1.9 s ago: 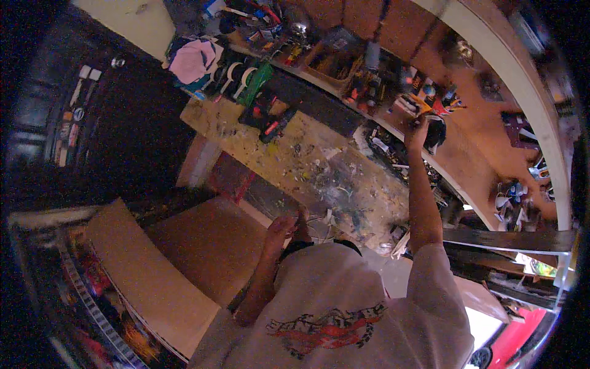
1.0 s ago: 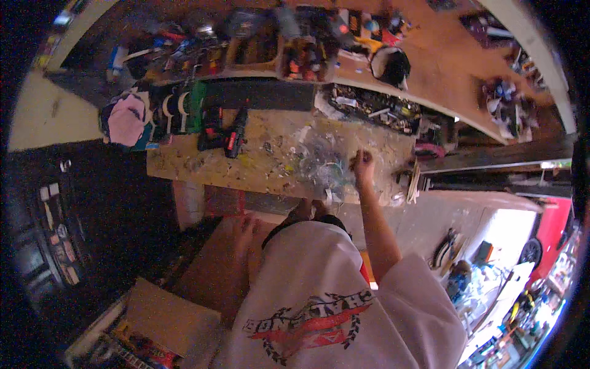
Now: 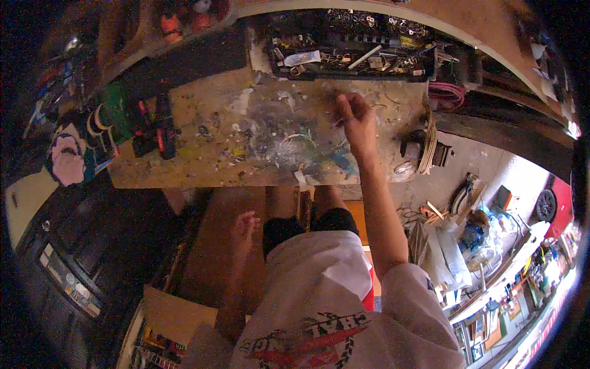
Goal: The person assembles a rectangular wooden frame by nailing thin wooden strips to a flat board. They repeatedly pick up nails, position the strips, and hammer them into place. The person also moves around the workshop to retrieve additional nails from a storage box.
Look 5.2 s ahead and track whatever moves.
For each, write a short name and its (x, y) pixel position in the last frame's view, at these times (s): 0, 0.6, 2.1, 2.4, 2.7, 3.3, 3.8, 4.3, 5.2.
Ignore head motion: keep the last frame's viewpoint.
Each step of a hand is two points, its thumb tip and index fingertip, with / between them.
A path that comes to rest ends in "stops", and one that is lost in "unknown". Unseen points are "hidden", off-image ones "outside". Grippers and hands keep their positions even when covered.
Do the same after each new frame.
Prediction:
white glue tube: (302, 58) (302, 58) (302, 58) (302, 58) (302, 58) (302, 58) (302, 58) (307, 80) (289, 56)
black compartment hardware tray: (350, 46) (350, 46) (349, 65) (350, 64) stops
left hand: (252, 219)/(254, 215) (277, 154)/(274, 144) (294, 143)/(288, 134) (295, 144)/(291, 136) (296, 144)/(292, 137) (294, 144)/(292, 138) (293, 140)/(294, 133) (294, 90)/(296, 74) (280, 61)/(278, 55)
right hand: (341, 96)/(338, 100) (369, 76)/(360, 82) (411, 90)/(419, 85) (414, 90)/(422, 86) (420, 89)/(432, 83) (422, 101)/(431, 98) (364, 144)/(364, 136) (364, 148)/(364, 144) (366, 148)/(365, 143)

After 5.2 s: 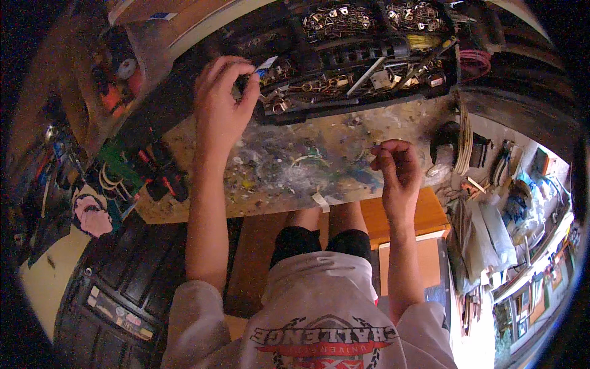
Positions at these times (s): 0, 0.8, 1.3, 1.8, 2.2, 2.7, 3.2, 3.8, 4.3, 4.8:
white glue tube: (262, 68) (263, 38) (263, 38) (263, 38) (263, 38) (263, 38) (263, 38) (263, 38) (263, 38) hidden
small metal nails: hidden hidden hidden hidden (286, 99) (329, 176) (341, 223) (361, 319) (404, 324) (500, 318)
left hand: (255, 76)/(250, 71) (275, 90)/(286, 71) (263, 102)/(286, 86) (273, 103)/(277, 96) (275, 102)/(281, 93) (321, 175)/(323, 167) (336, 226)/(333, 205) (353, 312)/(355, 302) (397, 322)/(401, 313) (497, 319)/(501, 314)
right hand: (384, 153)/(382, 147) (339, 122)/(338, 116) (353, 140)/(351, 134) (389, 132)/(380, 123) (441, 93)/(450, 82) (434, 81)/(451, 69) (345, 246)/(352, 224) (368, 332)/(369, 335) (397, 333)/(407, 332) (493, 322)/(500, 322)

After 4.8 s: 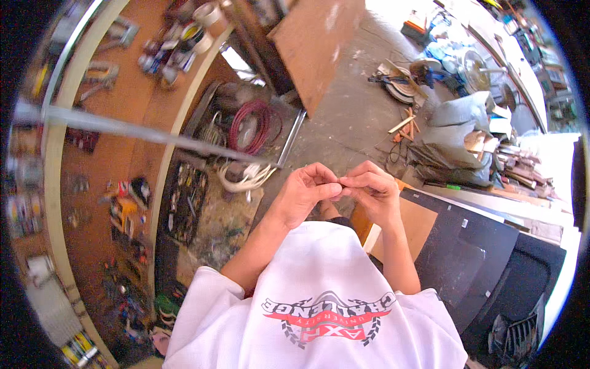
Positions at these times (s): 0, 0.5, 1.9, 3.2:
small metal nails: (339, 183) (409, 117) outside outside
left hand: (335, 189)/(332, 183) (406, 117)/(402, 113) outside outside
right hand: (341, 194)/(341, 184) (411, 124)/(413, 115) outside outside

